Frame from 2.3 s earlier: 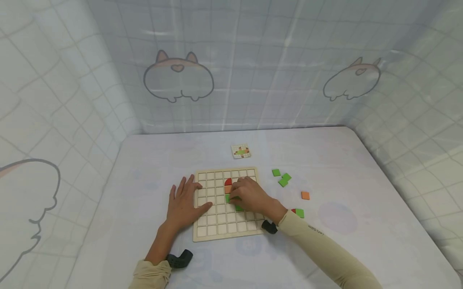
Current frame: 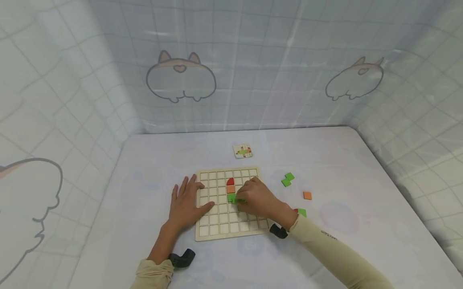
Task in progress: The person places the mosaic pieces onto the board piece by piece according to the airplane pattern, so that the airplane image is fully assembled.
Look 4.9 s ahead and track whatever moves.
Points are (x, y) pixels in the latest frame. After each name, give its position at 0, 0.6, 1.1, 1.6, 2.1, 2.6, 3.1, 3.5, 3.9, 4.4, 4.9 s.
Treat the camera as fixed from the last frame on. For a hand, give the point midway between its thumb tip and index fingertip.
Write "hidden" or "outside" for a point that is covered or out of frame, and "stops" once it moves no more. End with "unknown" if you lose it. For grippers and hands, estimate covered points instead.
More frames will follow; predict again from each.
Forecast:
orange square tile: (307, 195) (307, 195) (307, 195) (307, 195) (306, 194) (304, 194) (270, 194) (237, 218) (235, 218) stops
right hand: (232, 204) (227, 212) (228, 212) (242, 211) (280, 196) (295, 196) (260, 197) (229, 223) stops

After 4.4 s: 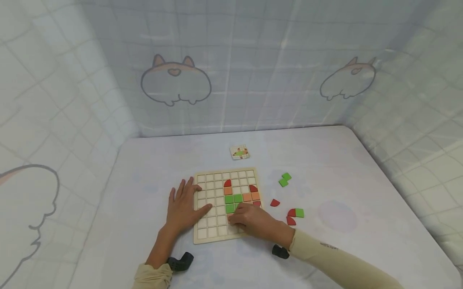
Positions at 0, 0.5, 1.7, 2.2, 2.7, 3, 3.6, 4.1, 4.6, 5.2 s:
red quarter-circle tile: (275, 203) (275, 203) (273, 204) (264, 204) (236, 227) stops
right hand: (224, 227) (226, 227) (267, 206) (256, 209) (230, 229) (227, 229) (226, 233) (262, 220) (284, 220) (292, 217)

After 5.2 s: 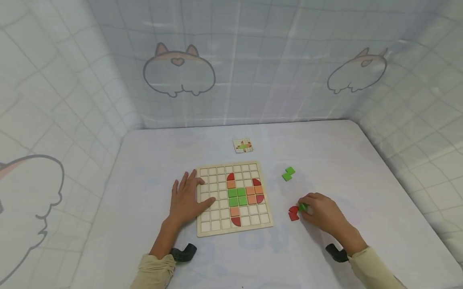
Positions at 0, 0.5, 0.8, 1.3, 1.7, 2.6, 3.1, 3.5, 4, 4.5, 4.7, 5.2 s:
green square tile: (303, 207) (253, 194) (231, 192) (222, 194) stops
green square tile: (287, 177) (287, 177) (287, 177) (287, 177) (287, 177) (285, 176) (256, 185) (225, 205) stops
right hand: (295, 212) (245, 199) (222, 196) (218, 198) (234, 190) (281, 182) (251, 189) (220, 207) (219, 210) (220, 209) (230, 207) (268, 207)

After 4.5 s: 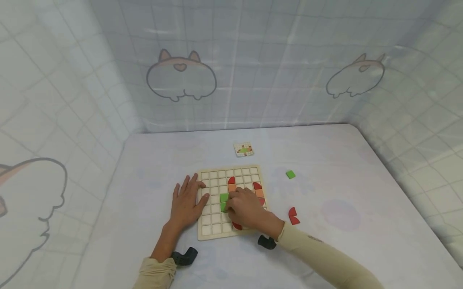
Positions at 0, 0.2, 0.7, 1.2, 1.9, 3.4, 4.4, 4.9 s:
red quarter-circle tile: (292, 212) (292, 212) (291, 212) (289, 212) (264, 184) (215, 199) stops
green square tile: (290, 174) (290, 174) (290, 174) (290, 174) (290, 174) (290, 174) (293, 173) (258, 182)
right hand: (221, 212) (231, 210) (268, 210) (281, 217) (257, 188) (230, 189) (284, 175) (249, 185)

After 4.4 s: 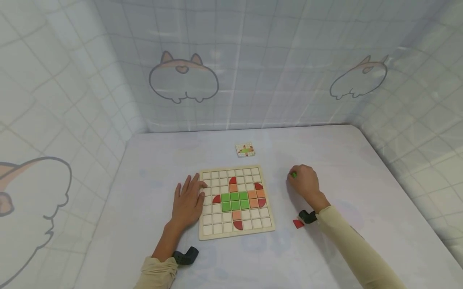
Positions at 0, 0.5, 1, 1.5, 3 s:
green square tile: (294, 174) (259, 183) (225, 204) (215, 209) (217, 207)
right hand: (285, 176) (250, 185) (213, 207) (206, 214) (286, 225)

